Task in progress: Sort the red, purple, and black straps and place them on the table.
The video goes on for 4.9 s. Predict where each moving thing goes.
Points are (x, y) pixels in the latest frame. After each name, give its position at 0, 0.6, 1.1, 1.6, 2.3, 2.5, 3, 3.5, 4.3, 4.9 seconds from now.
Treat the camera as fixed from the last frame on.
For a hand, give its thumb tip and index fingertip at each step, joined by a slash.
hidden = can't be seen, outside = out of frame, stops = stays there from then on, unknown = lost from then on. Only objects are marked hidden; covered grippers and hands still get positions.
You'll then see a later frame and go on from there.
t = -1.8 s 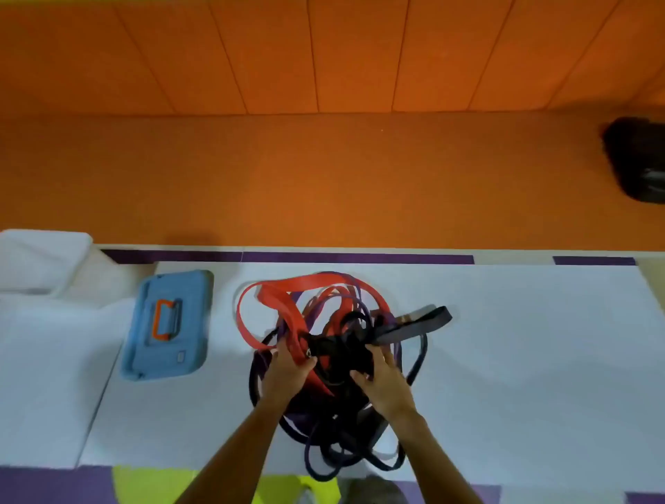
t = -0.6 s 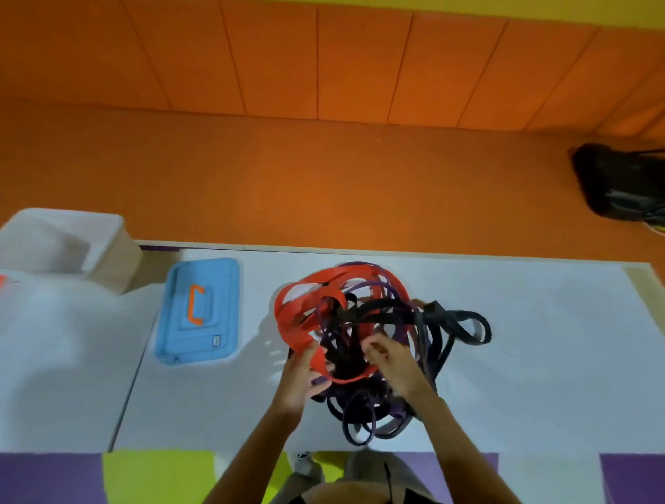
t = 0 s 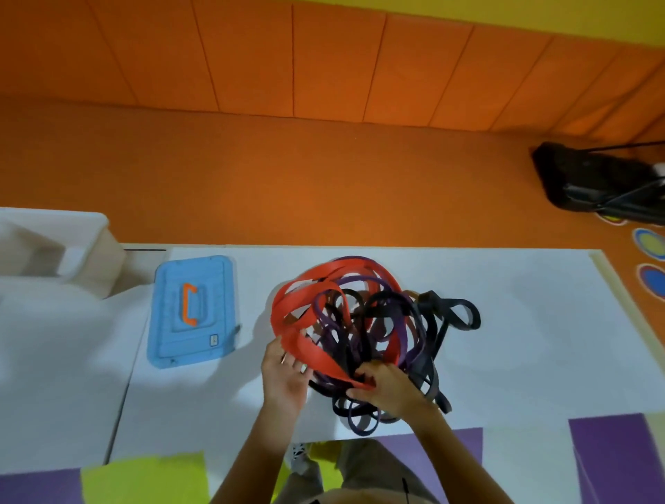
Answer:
wide red strap: (301, 327) (311, 296) (365, 285) (428, 297) (452, 321) (441, 317) (439, 320) (421, 330) (416, 346) (425, 328)
purple strap: (343, 327) (343, 327) (343, 327) (343, 327) (343, 327) (343, 327) (343, 327) (388, 329) (458, 309) (458, 309)
wide black strap: (421, 314) (421, 314) (421, 314) (421, 314) (421, 314) (408, 307) (408, 304) (425, 294) (422, 296) (406, 297)
left hand: (288, 337)/(299, 332) (273, 320)/(264, 330) (400, 329)/(403, 315) (381, 306)/(392, 265) (447, 344)/(452, 322) (379, 311)/(386, 299) (399, 308)/(381, 281) (414, 255)/(403, 257) (425, 264)/(404, 259) (410, 321)/(377, 309)
right hand: (348, 392)/(355, 385) (363, 370)/(361, 356) (382, 291)/(370, 295) (475, 289)/(472, 306) (522, 274)/(527, 266) (554, 287)/(553, 272) (461, 311)/(453, 301) (438, 351)/(442, 348) (424, 339)/(426, 336) (420, 311)/(427, 325)

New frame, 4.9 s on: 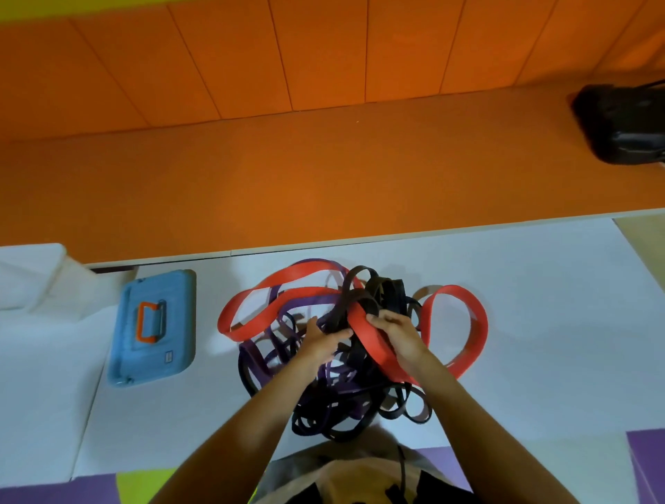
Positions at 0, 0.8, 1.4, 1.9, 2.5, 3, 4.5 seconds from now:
wide red strap: (369, 338) (362, 335) (343, 362) (344, 360) (331, 360) (333, 356) (318, 376)
purple strap: (286, 343) (286, 343) (286, 343) (286, 343) (321, 302) (314, 317) (298, 338)
wide black strap: (364, 299) (362, 298) (381, 289) (397, 290) stops
left hand: (354, 330)/(326, 317) (350, 324)/(311, 307) (336, 356)/(326, 326) (342, 338)/(342, 333) (323, 324)/(313, 325) (284, 316)/(287, 297) (242, 354)/(232, 358)
right hand: (365, 318)/(374, 333) (365, 314)/(373, 327) (398, 266)/(405, 260) (353, 316)/(342, 294) (409, 268)/(419, 269) (390, 311)/(388, 306) (359, 341)/(367, 328)

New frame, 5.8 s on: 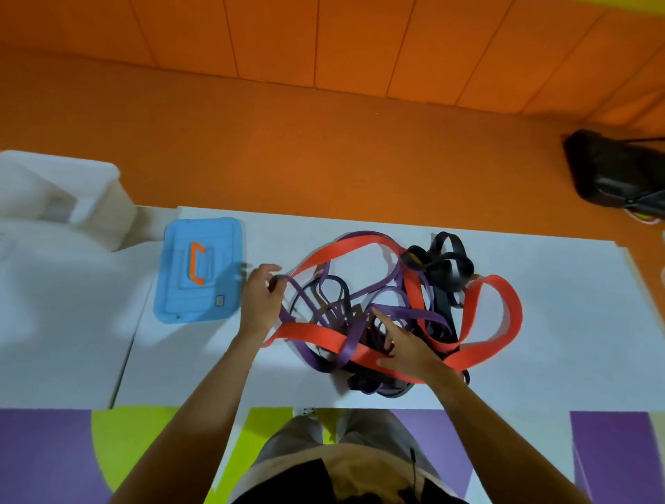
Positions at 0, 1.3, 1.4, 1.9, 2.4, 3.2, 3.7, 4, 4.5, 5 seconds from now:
wide red strap: (364, 355) (342, 346) (347, 348) (363, 282) (403, 303) (394, 300) (397, 300) (396, 344) (387, 344) (372, 344)
purple strap: (343, 317) (329, 309) (338, 312) (365, 327) (354, 299) (326, 277) (309, 293) (328, 303) (348, 302) (348, 304)
left hand: (281, 279)/(280, 270) (264, 282)/(268, 260) (278, 277)/(286, 258) (344, 270)/(351, 265) (327, 297)/(323, 303) (249, 211)/(246, 213) (241, 236)/(231, 234) (329, 247)/(321, 254) (308, 258)/(298, 247) (239, 272)/(242, 268)
right hand: (380, 363)/(375, 309) (357, 356)/(361, 339) (359, 324)/(361, 327) (377, 271)/(374, 277) (416, 267)/(409, 266) (401, 266)/(395, 269) (405, 268)/(401, 263) (349, 287)/(346, 263) (401, 298)/(392, 289) (423, 325)/(420, 325)

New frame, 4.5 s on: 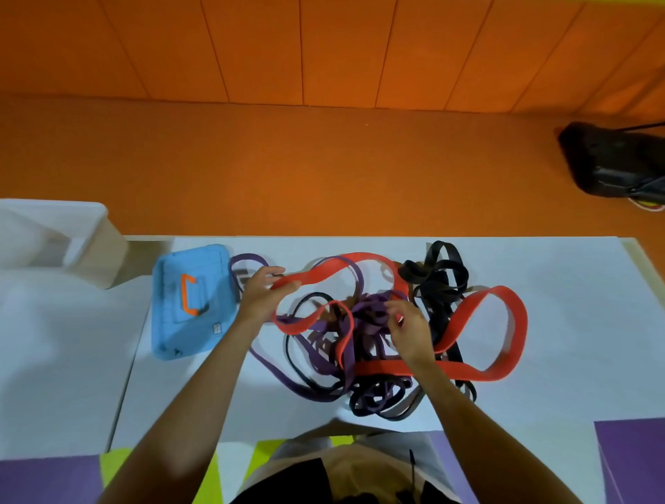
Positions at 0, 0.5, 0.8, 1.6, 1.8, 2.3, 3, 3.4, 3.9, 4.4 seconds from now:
wide red strap: (384, 367) (371, 366) (376, 367) (393, 376) (394, 380) (399, 321) (400, 302) (387, 330) (385, 350) (385, 350)
purple strap: (343, 324) (344, 325) (344, 325) (333, 321) (333, 322) (358, 310) (372, 306) (349, 311) (352, 296) (343, 282)
left hand: (297, 284)/(286, 273) (229, 302)/(233, 298) (236, 305)/(234, 294) (419, 314)/(417, 296) (402, 323)/(407, 296) (377, 277)/(370, 268) (404, 260)/(403, 256) (387, 266)/(385, 262) (356, 271)/(355, 266) (349, 235)/(350, 239)
right hand: (395, 317)/(386, 308) (421, 343)/(418, 342) (427, 345)/(432, 343) (462, 303)/(455, 281) (453, 301)/(452, 275) (485, 322)/(475, 293) (421, 302)/(402, 275) (397, 313)/(394, 308) (420, 268)/(428, 260) (411, 269)/(406, 248)

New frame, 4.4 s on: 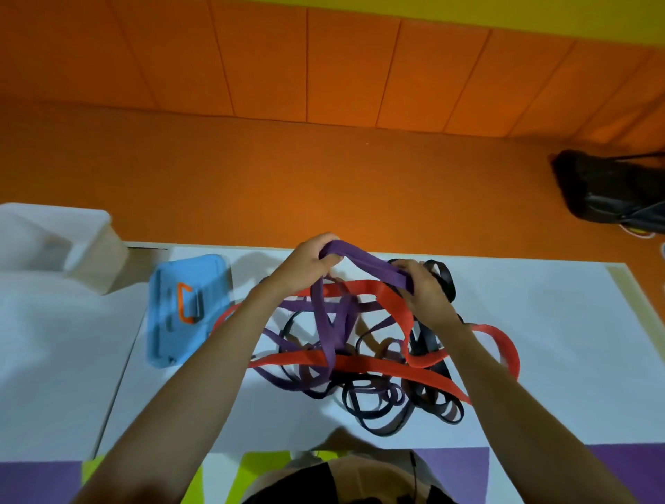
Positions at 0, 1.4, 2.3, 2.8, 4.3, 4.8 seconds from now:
wide red strap: (369, 364) (369, 364) (369, 364) (378, 360) (378, 308) (371, 307)
purple strap: (335, 296) (362, 247) (346, 316) (340, 339) (322, 310) (319, 304)
left hand: (341, 252)/(342, 255) (320, 255)/(313, 267) (310, 319)/(301, 321) (325, 292)/(320, 279) (289, 282)/(284, 272) (287, 277)/(282, 281)
right hand: (400, 287)/(396, 266) (444, 244)/(436, 250) (409, 339)/(414, 326) (401, 291)/(395, 282) (386, 273)/(382, 251) (377, 274)/(380, 254)

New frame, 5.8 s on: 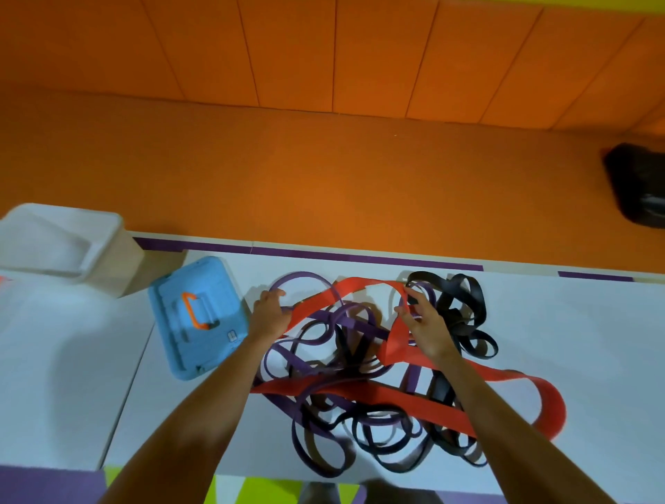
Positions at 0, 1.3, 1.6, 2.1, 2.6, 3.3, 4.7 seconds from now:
wide red strap: (395, 345) (369, 339) (370, 333) (387, 394) (378, 395) stops
purple strap: (332, 322) (331, 320) (331, 320) (337, 327) (311, 318) (320, 332) (368, 327)
left hand: (289, 308)/(283, 291) (250, 304)/(244, 295) (266, 312)/(262, 296) (293, 348)/(293, 345) (240, 324)/(242, 325) (264, 317)/(248, 311) (337, 312)/(330, 300)
right hand: (400, 306)/(405, 286) (385, 289)/(388, 281) (362, 336)/(373, 326) (414, 334)/(424, 316) (367, 337)/(356, 327) (400, 353)/(399, 325) (437, 278)/(434, 274)

